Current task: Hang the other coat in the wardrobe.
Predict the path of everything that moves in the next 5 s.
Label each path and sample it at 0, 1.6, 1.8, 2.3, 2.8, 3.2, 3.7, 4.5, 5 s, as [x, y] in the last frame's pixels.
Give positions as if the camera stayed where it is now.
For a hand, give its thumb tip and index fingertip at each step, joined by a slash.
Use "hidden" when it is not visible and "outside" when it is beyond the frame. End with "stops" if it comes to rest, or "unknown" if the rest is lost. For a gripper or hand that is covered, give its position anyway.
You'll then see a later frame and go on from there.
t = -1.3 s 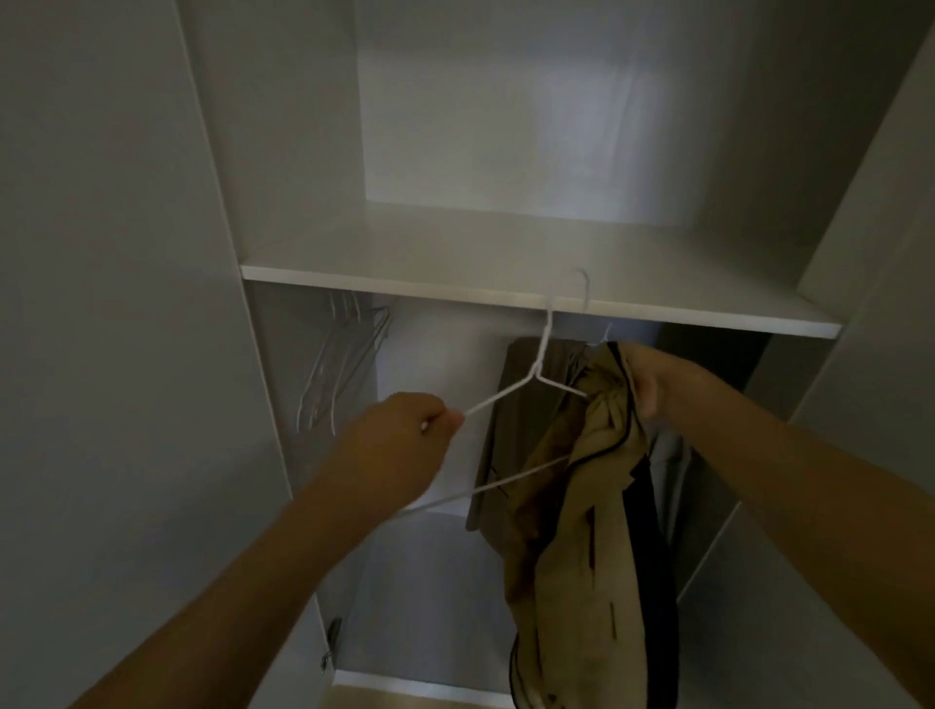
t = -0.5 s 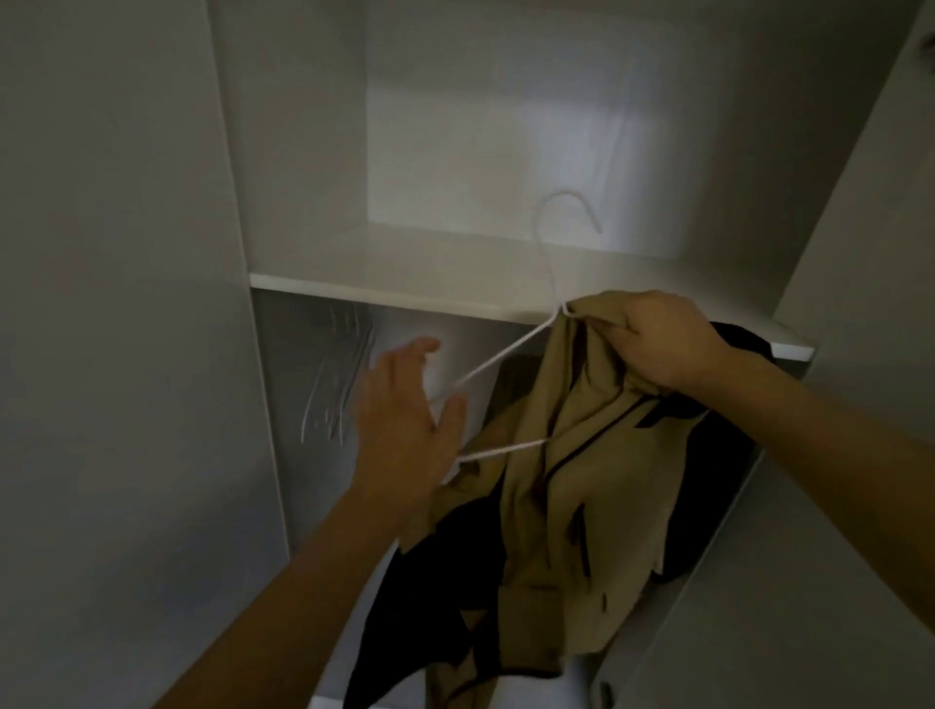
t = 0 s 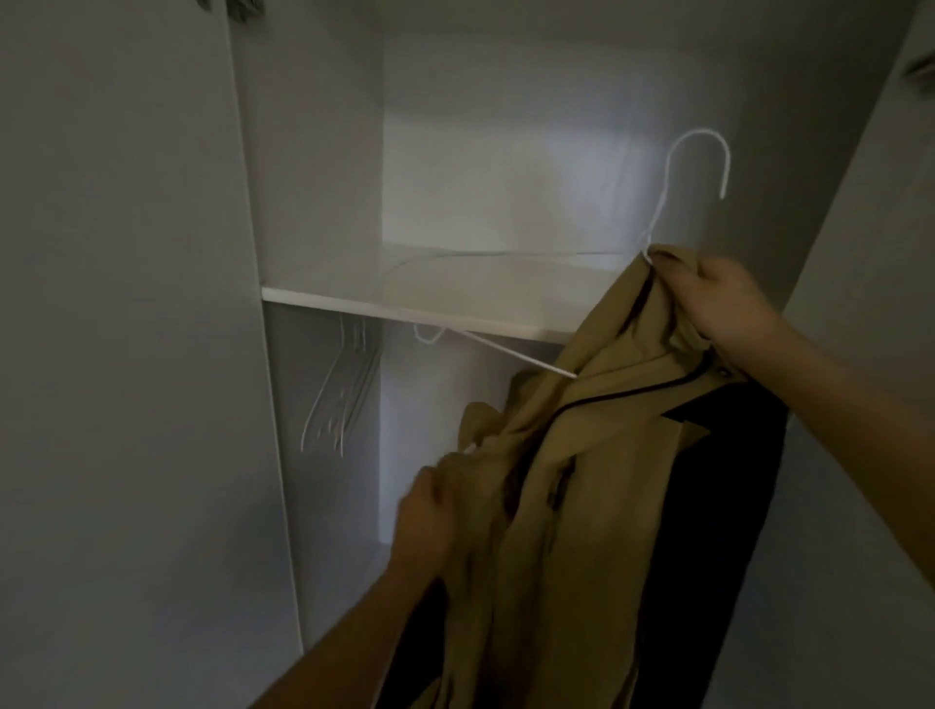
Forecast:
white wire hanger: [640, 263] [468, 393] [442, 406] [460, 397] [504, 355] [508, 368] [510, 370] hidden hidden
tan and black jacket: [599, 512] [463, 551] [437, 561] [432, 506] [490, 456] [496, 470] [477, 483] [442, 486] [437, 521]
left hand: [447, 482]/[454, 498] [406, 428]/[425, 409] [405, 432]/[414, 429] [437, 412]/[438, 429] [488, 367]/[486, 373] [494, 381]/[490, 384] [491, 524]/[494, 494] [475, 597]/[463, 601] [467, 605]/[468, 610]
right hand: [651, 246]/[659, 295] [502, 418]/[481, 409] [468, 416]/[457, 423] [473, 403]/[469, 396] [511, 355]/[506, 359] [513, 379]/[511, 373] [524, 436]/[520, 444] [498, 582]/[491, 587] [484, 586]/[480, 583]

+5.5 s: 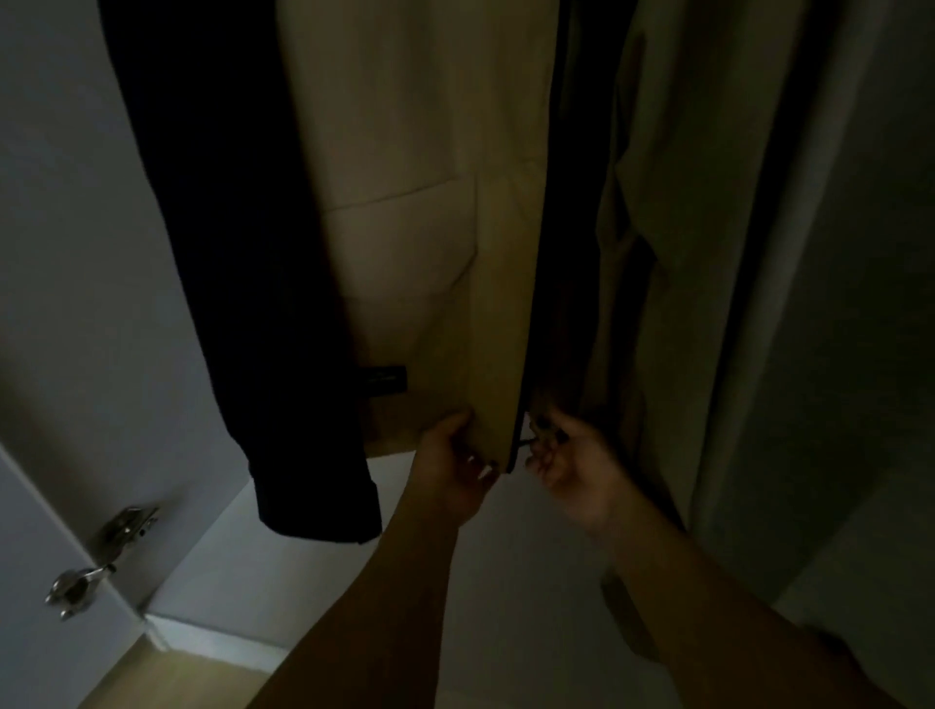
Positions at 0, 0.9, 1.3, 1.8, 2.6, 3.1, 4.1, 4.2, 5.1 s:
tan and black jacket: [424, 234] [374, 224] [396, 224] [369, 192] [357, 200] [360, 208] [353, 214] [354, 218] [362, 214]
left hand: [477, 417]/[471, 413] [431, 451]/[439, 444] [408, 424]/[402, 428] [424, 383]/[433, 381] [433, 375]/[433, 378] [444, 373]/[439, 382] [439, 377]/[437, 385] [437, 374]/[437, 386] [441, 402]/[432, 418]
right hand: [539, 408]/[528, 414] [500, 409]/[494, 451] [512, 437]/[502, 426] [474, 414]/[446, 393] [469, 414]/[450, 398] [476, 414]/[452, 394] [480, 432]/[453, 390] [477, 431]/[454, 395] [472, 406]/[442, 384]

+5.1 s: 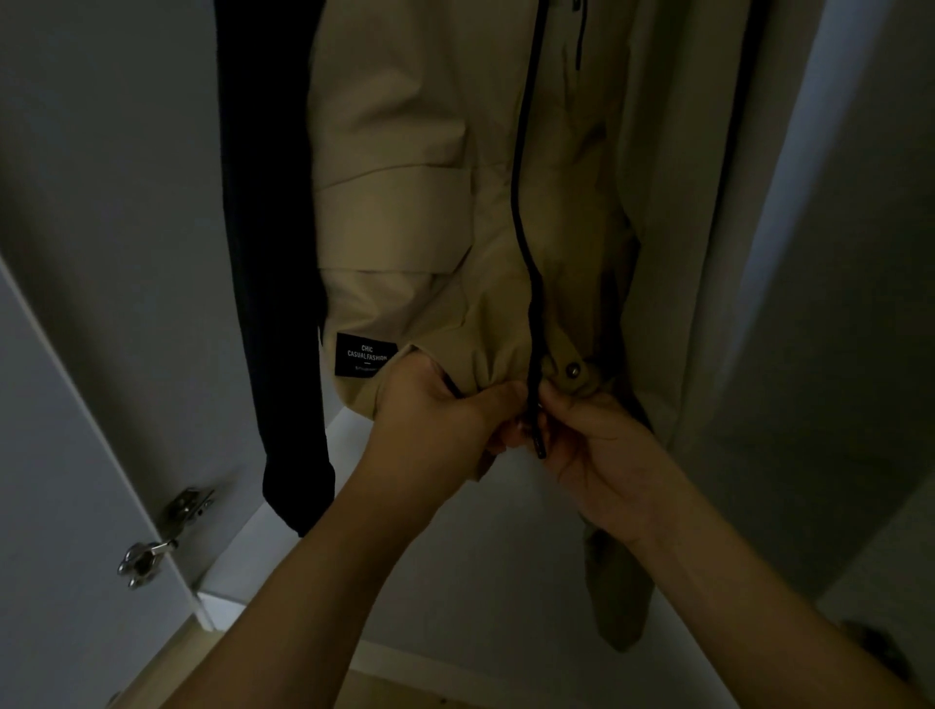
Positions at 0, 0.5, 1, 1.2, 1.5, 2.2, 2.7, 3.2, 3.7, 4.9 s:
tan and black jacket: [446, 212] [450, 192] [464, 179] [469, 180] [470, 170] [465, 181] [459, 185] [461, 167] [461, 164] [465, 37]
left hand: [513, 383]/[505, 397] [488, 388]/[433, 414] [507, 391]/[494, 401] [512, 357]/[491, 368] [526, 329]/[522, 347] [569, 401]/[522, 393] [532, 362]/[524, 336] [546, 354]/[516, 354] [533, 347]/[519, 351] [500, 208]/[512, 191]
right hand: [537, 389]/[504, 370] [536, 383]/[535, 377] [547, 375]/[516, 354] [548, 374]/[522, 349] [503, 396]/[502, 391] [528, 403]/[520, 413] [520, 410]/[523, 424] [537, 377]/[541, 397] [556, 368]/[546, 388] [545, 230]/[533, 274]

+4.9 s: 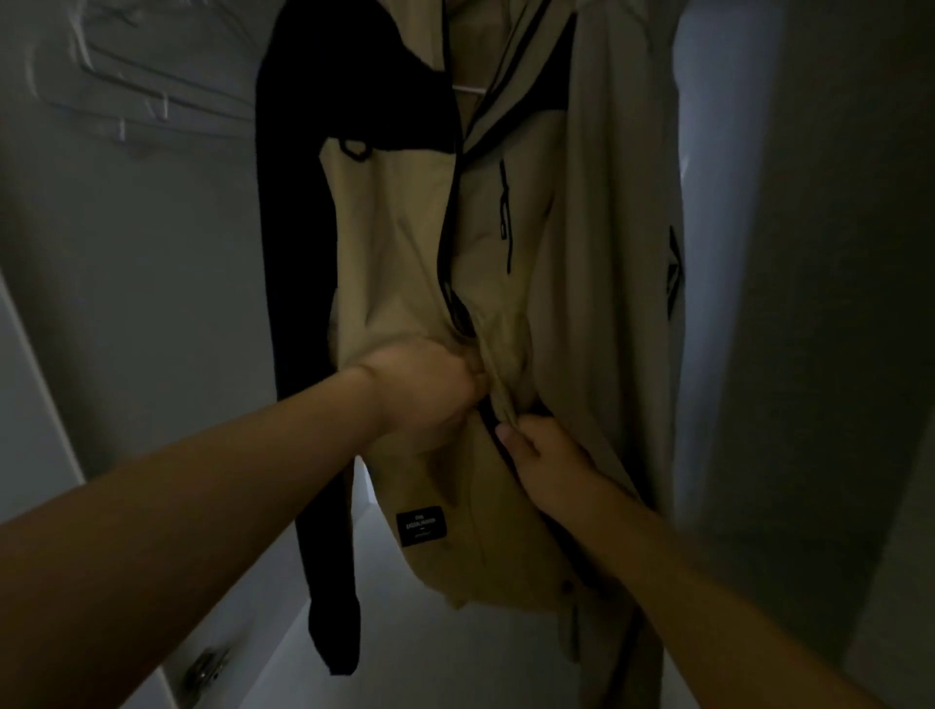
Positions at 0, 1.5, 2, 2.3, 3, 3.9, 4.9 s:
white wire hanger: [467, 89] [467, 89] [467, 89] [467, 89] [467, 89] outside hidden
tan and black jacket: [431, 292] [462, 306] [453, 288] [444, 236] [462, 74] outside outside
left hand: [467, 402]/[477, 381] [477, 302]/[485, 303] [494, 185]/[495, 167] [498, 80]/[497, 67] outside outside unknown
right hand: [501, 421]/[497, 453] [530, 475]/[520, 463] [482, 270]/[488, 278] [517, 306]/[526, 317] [537, 115]/[545, 95] outside unknown

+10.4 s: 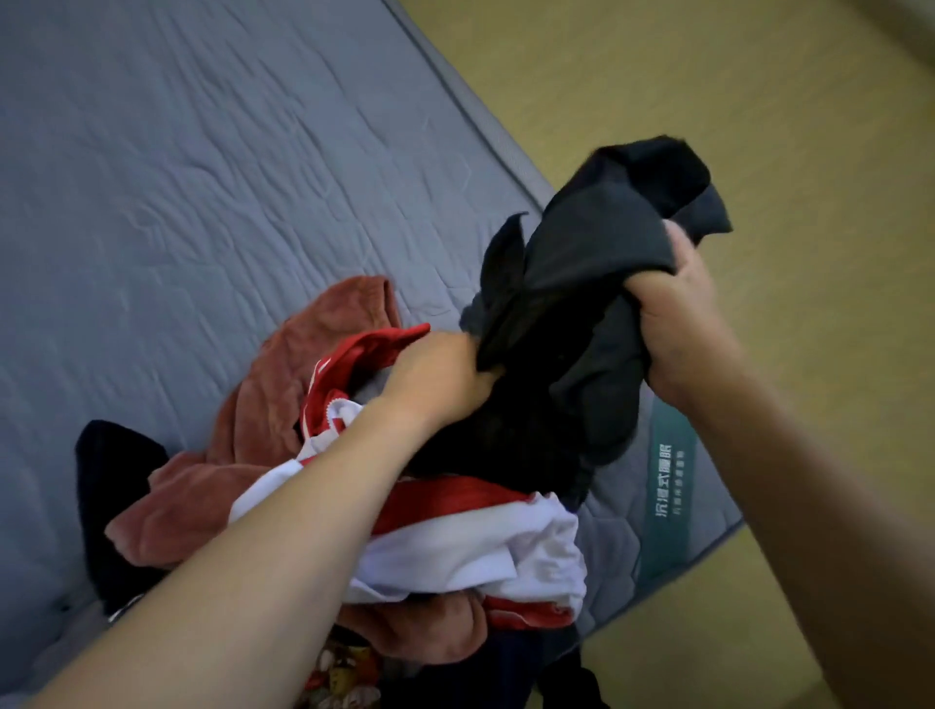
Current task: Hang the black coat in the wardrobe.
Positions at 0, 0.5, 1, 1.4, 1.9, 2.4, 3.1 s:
black coat: [570, 329] [498, 221] outside hidden hidden hidden hidden
left hand: [501, 358]/[476, 359] [411, 115]/[417, 94] outside unknown
right hand: [597, 264]/[604, 227] [527, 231]/[494, 214] outside unknown

